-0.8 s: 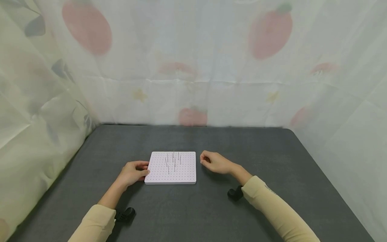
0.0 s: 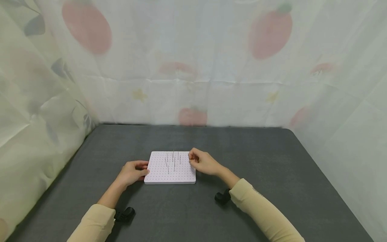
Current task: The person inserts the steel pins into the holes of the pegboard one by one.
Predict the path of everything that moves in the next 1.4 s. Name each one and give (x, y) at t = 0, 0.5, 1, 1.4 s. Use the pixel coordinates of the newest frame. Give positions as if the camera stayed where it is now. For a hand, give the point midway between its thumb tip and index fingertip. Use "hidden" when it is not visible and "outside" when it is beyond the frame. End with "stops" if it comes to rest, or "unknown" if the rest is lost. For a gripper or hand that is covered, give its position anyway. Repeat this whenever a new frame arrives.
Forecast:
thin steel pin: (189, 161) (185, 164) (181, 166) (180, 168)
right hand: (186, 161) (182, 161) (178, 164) (177, 164)

